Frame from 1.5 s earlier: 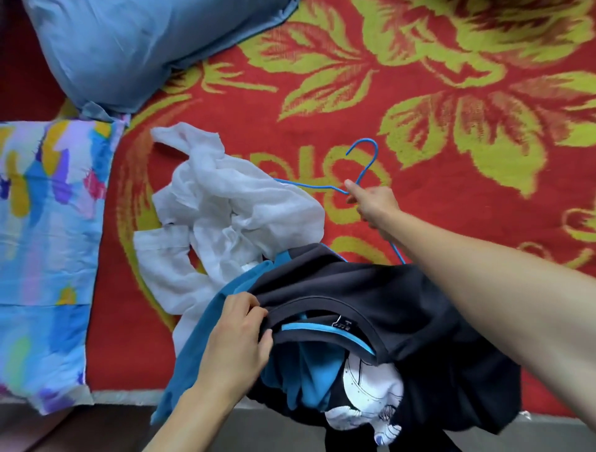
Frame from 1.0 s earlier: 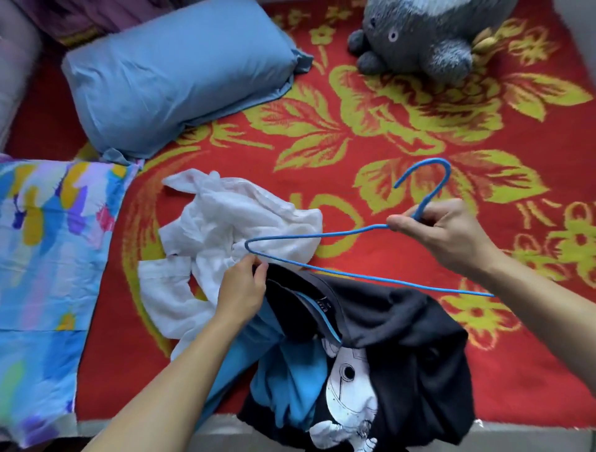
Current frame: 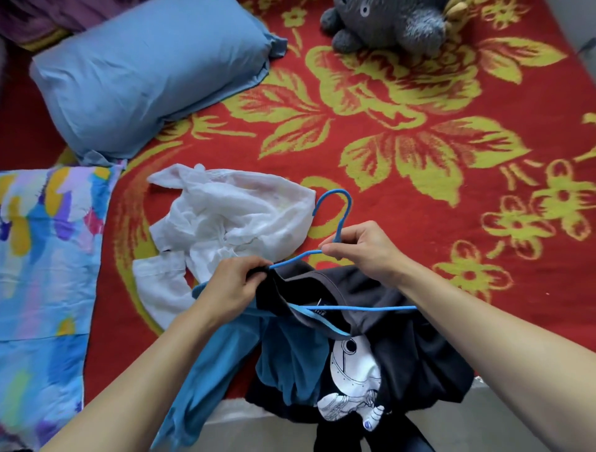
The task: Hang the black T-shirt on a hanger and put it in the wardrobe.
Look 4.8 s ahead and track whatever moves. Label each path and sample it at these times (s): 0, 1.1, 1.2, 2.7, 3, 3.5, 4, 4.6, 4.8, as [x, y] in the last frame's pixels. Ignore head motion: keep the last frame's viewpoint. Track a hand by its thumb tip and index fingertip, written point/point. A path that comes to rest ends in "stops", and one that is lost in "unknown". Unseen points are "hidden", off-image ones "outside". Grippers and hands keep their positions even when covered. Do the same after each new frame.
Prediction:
blue clothes hanger: [321, 251] [281, 263] [273, 266] hidden hidden hidden hidden hidden hidden
left hand: [263, 273]/[276, 270] [275, 259]/[268, 281] [266, 261]/[263, 283] unknown
right hand: [324, 251]/[322, 251] [332, 310]/[356, 297] [356, 313]/[363, 302] unknown

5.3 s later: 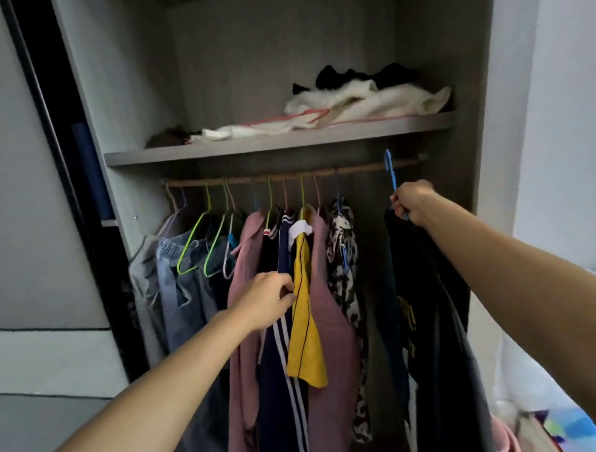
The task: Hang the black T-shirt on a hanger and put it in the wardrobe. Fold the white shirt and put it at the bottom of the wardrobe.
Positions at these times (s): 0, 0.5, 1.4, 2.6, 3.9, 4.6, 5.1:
blue clothes hanger: [394, 186] [375, 178] [363, 218] hidden hidden hidden hidden
black T-shirt with teal sleeve: [428, 345] [392, 288] [365, 320] hidden hidden hidden hidden
left hand: [296, 292]/[295, 286] [306, 252]/[298, 240] [392, 377]/[391, 377] outside outside outside outside
right hand: [403, 197]/[395, 196] [378, 190]/[372, 191] [531, 342]/[530, 324] unknown

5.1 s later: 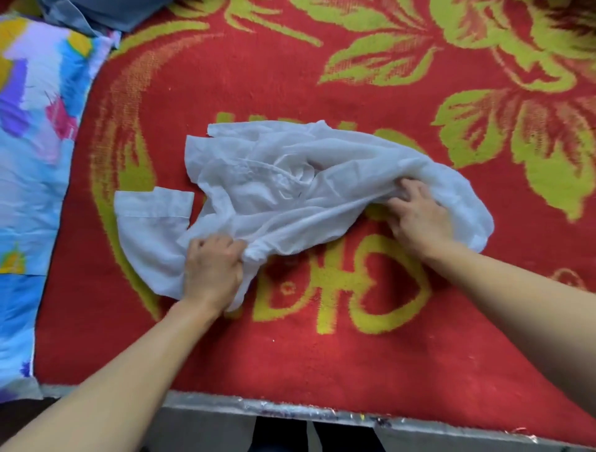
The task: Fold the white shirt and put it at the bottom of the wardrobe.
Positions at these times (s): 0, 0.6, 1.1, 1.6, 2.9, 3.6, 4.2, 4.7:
white shirt: [293, 196] [284, 194] [311, 242] [301, 237] [340, 230] [449, 276] [526, 268] [497, 293]
left hand: [234, 262]/[241, 257] [181, 177]/[155, 223] [262, 339]/[262, 308] [465, 264]/[521, 241] [486, 387]/[453, 375] unknown
right hand: [389, 221]/[388, 205] [336, 232]/[336, 189] [427, 321]/[425, 336] [524, 412]/[502, 362] outside unknown

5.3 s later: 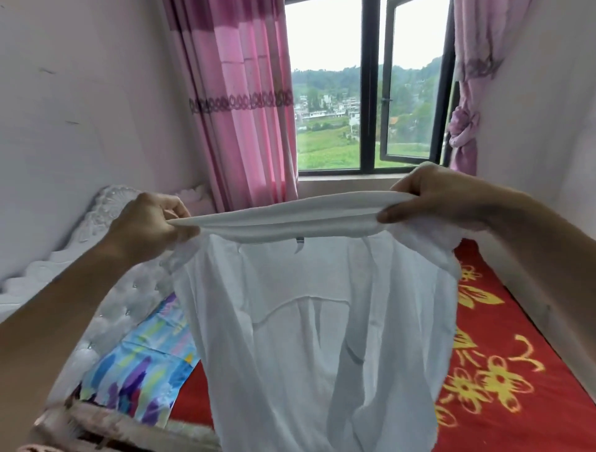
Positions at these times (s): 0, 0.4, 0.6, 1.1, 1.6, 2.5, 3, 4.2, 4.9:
white shirt: [312, 326] [310, 338] [311, 329] [315, 343] [338, 381] [368, 370] [330, 387] [317, 376] [336, 387]
left hand: [199, 230]/[191, 228] [237, 282]/[230, 281] [261, 281]/[256, 281] [295, 297]/[289, 293] [351, 338]/[357, 338] [371, 309]/[374, 310] [318, 342]/[321, 338] [284, 347]/[283, 346] [310, 354]/[308, 349]
right hand: [377, 217]/[384, 222] [363, 266]/[371, 268] [359, 272]/[367, 275] [354, 298]/[357, 295] [394, 403]/[402, 405] [427, 408]/[437, 407] [331, 436]/[331, 423] [285, 413]/[280, 412] [330, 428]/[332, 432]

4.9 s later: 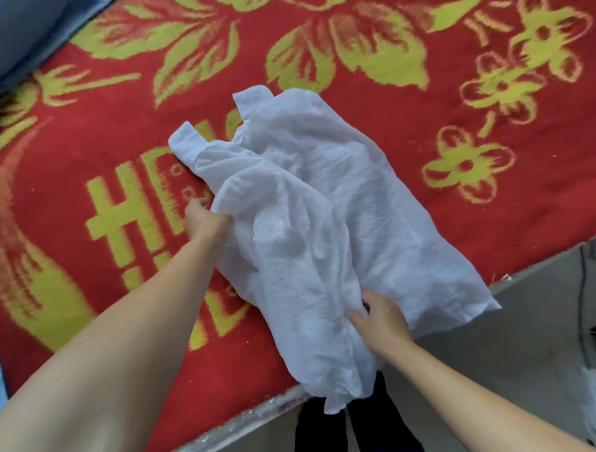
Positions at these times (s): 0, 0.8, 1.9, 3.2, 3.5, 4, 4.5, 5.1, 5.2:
white shirt: [317, 238] [322, 230] [356, 264] [315, 205] [307, 203] [328, 186] [308, 201] [294, 200] [301, 200]
left hand: [227, 215]/[215, 205] [341, 328]/[341, 346] [410, 376]/[405, 380] [366, 279]/[352, 240] [360, 277]/[358, 239] [349, 265]/[328, 240] [358, 287]/[337, 262] [326, 308]/[322, 268] [336, 308]/[338, 271]
right hand: [353, 309]/[355, 308] [445, 296]/[457, 281] [479, 312]/[477, 310] [434, 253]/[444, 220] [473, 185]/[476, 191] [450, 44]/[440, 46] [392, 251]/[356, 234] [389, 235]/[361, 232] [394, 233]/[375, 242]

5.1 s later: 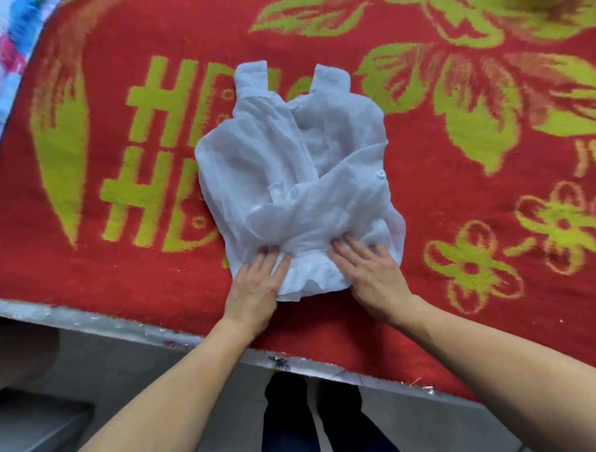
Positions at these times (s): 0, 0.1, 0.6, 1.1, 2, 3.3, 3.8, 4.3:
white shirt: [300, 186] [301, 189] [291, 168] [291, 169] [200, 177] hidden outside outside
left hand: [259, 293]/[282, 259] [262, 297]/[289, 270] [230, 131]/[233, 137] [277, 128]/[248, 93] [119, 219]/[143, 163] unknown
right hand: [355, 274]/[335, 255] [357, 274]/[338, 270] [330, 119]/[332, 130] [303, 135]/[319, 82] [295, 201]/[281, 171] unknown

